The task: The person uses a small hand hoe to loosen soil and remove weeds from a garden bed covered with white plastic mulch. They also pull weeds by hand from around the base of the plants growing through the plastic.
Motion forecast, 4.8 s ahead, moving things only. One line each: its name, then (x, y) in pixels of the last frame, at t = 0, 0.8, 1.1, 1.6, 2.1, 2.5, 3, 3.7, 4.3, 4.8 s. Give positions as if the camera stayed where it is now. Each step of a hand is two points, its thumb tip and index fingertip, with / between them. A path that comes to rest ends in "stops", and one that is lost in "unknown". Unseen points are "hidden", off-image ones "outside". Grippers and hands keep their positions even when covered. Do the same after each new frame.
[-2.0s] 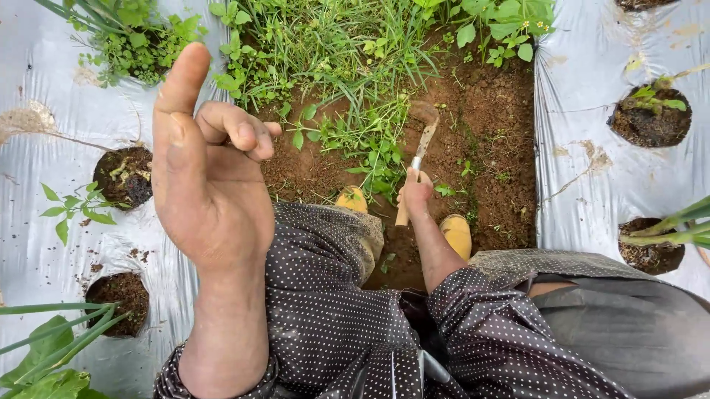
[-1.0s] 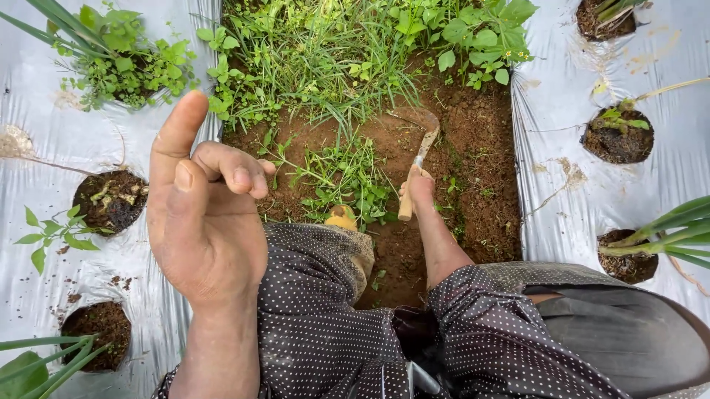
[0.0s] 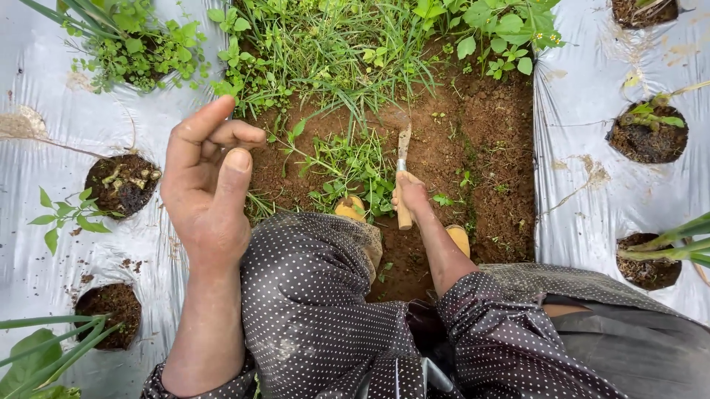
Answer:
small curved hand hoe with wooden handle: (402, 163) (413, 196) (399, 197) (412, 192) (415, 200) (392, 208) (379, 208) (375, 166) (339, 125) (266, 218)
bunch of cut leafy weeds: (346, 168) (346, 168) (341, 156) (339, 159) (346, 159) (355, 159) (352, 156) (332, 114) (219, 99) (128, 300)
left hand: (240, 152)/(225, 102) (389, 191)/(363, 146) (360, 184)/(325, 150) (356, 185)/(334, 151) (361, 174)/(317, 157) (360, 176)/(342, 144) (352, 182)/(337, 141) (313, 131)/(328, 91) (221, 129)/(241, 71) (218, 271)/(191, 227)
right hand: (399, 173)/(395, 179) (408, 212)/(403, 214) (396, 213)/(393, 217) (407, 207)/(401, 210) (409, 215)/(404, 218) (386, 222)/(384, 230) (376, 222)/(375, 223) (381, 177)/(375, 184) (355, 140)/(361, 155) (287, 220)/(307, 232)

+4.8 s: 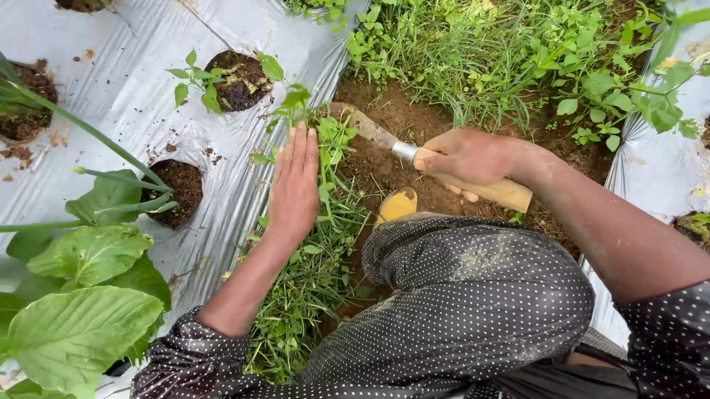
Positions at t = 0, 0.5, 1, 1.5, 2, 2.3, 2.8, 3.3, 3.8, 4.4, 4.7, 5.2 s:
small curved hand hoe with wooden handle: (404, 151) (346, 205) (370, 118) (467, 121) (481, 176) (465, 162) (449, 168) (471, 168) (499, 151) (477, 147) (486, 143) (483, 139)
bunch of cut leafy weeds: (317, 150) (272, 242) (282, 243) (296, 232) (311, 208) (311, 208) hidden hidden hidden hidden hidden hidden
left hand: (305, 187)/(313, 134) (292, 268)/(279, 231) (279, 281)/(294, 241) (323, 287)/(295, 235) (268, 261)/(281, 240) (340, 173)/(328, 149) (504, 119)/(505, 74) (481, 134)/(481, 101) (429, 134)/(429, 117) (446, 119)/(460, 99) (445, 127)/(456, 111) (434, 126)/(443, 104)
right hand: (424, 160)/(433, 178) (362, 219)/(375, 224) (393, 139)/(394, 144) (459, 139)/(456, 139) (471, 177)/(463, 179) (458, 167)/(451, 170) (440, 167)/(436, 170) (456, 165)/(449, 173) (491, 155)/(485, 155) (465, 153)/(465, 152) (476, 145)/(475, 144) (475, 143)/(472, 141)

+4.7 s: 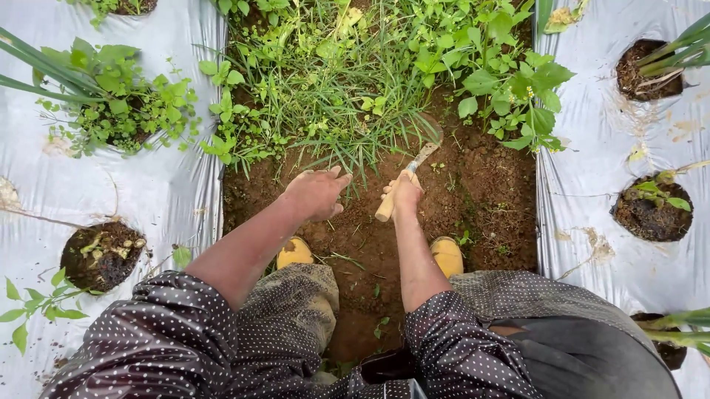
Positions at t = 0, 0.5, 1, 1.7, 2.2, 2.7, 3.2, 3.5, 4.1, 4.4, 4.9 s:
small curved hand hoe with wooden handle: (413, 166) (407, 165) (399, 170) (405, 164) (401, 171) (407, 168) (415, 171) (404, 173) (410, 165) (400, 173) (408, 164)
left hand: (341, 209)/(350, 179) (332, 208)/(335, 175) (331, 202)/(333, 170) (325, 202)/(322, 170) (315, 195)/(319, 171) (322, 196)/(321, 170) (328, 196)/(323, 173) (326, 192)/(323, 167) (332, 197)/(331, 171) (330, 192)/(327, 167) (327, 201)/(324, 174)

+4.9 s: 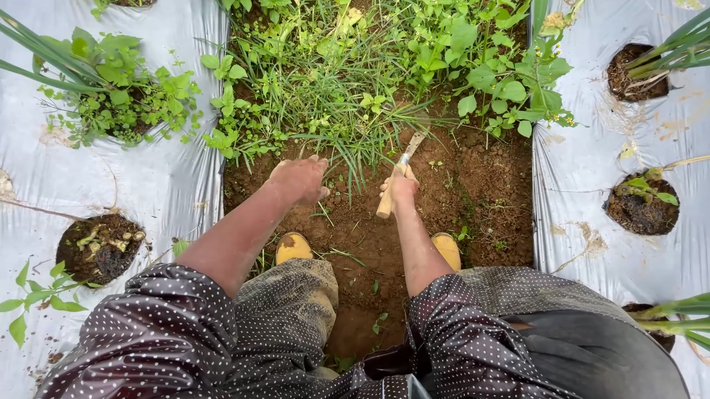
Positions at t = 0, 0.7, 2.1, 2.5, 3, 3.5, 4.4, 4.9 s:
small curved hand hoe with wooden handle: (404, 160) (396, 174) (404, 172) (421, 154) (416, 162) (391, 166) (374, 184) (378, 183)
left hand: (328, 192)/(324, 165) (329, 189)/(324, 160) (325, 191)/(320, 161) (317, 196)/(312, 166) (322, 191)/(317, 162) (316, 191)/(311, 162) (320, 186)/(318, 154) (306, 180)/(311, 152)
right hand: (398, 169)/(401, 165) (391, 185)/(398, 181) (397, 185)/(405, 181) (410, 164)/(420, 161) (409, 170)/(412, 165) (384, 179)/(389, 175) (373, 197)/(378, 192) (373, 196)/(375, 192)

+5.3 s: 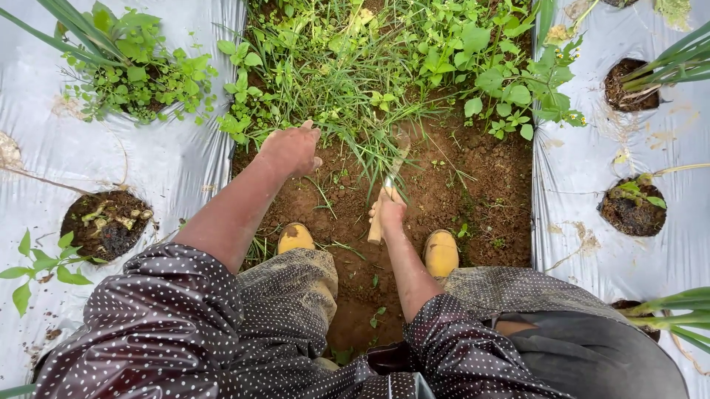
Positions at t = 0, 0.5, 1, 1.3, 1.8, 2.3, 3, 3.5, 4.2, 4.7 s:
small curved hand hoe with wooden handle: (389, 180) (394, 187) (401, 176) (383, 179) (382, 166) (379, 165) (380, 160) (374, 164) (385, 165) (378, 170)
left hand: (309, 163)/(315, 135) (316, 168)/(319, 140) (307, 165)/(310, 144) (318, 162)/(315, 136) (317, 159)/(318, 135) (313, 164)/(310, 142) (309, 163)/(308, 141) (307, 163)/(305, 141) (301, 164)/(301, 142) (295, 160)/(299, 143)
right hand: (383, 191)/(388, 187) (389, 201)/(391, 197) (392, 184)/(390, 182) (379, 189)/(377, 188) (376, 177)/(372, 179) (376, 177)/(372, 182) (375, 170)/(366, 180) (369, 174)/(366, 182) (379, 175)/(373, 179) (378, 184)/(376, 191)

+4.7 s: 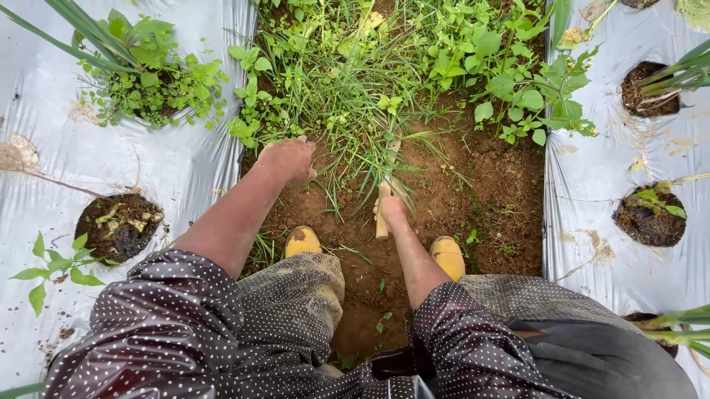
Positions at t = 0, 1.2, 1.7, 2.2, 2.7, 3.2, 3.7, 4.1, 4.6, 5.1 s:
small curved hand hoe with wooden handle: (387, 176) (368, 165) (368, 167) (371, 167) (372, 161) (362, 164) (366, 163) (362, 164) (365, 166) (363, 197)
left hand: (305, 168)/(309, 150) (306, 172)/(305, 149) (303, 170)/(303, 147) (304, 168)/(304, 148) (300, 171)/(302, 154) (293, 167)/(299, 148) (299, 170)/(299, 148) (298, 169)/(295, 155) (299, 166)/(300, 151) (304, 155)/(306, 142)
right hand: (387, 191)/(385, 197) (366, 172)/(363, 179) (361, 180)/(365, 184) (371, 180)/(376, 175) (367, 174)/(371, 171) (361, 177)/(366, 171) (367, 176)/(369, 172) (365, 174)/(368, 172) (364, 179)/(370, 173) (365, 213)/(371, 204)

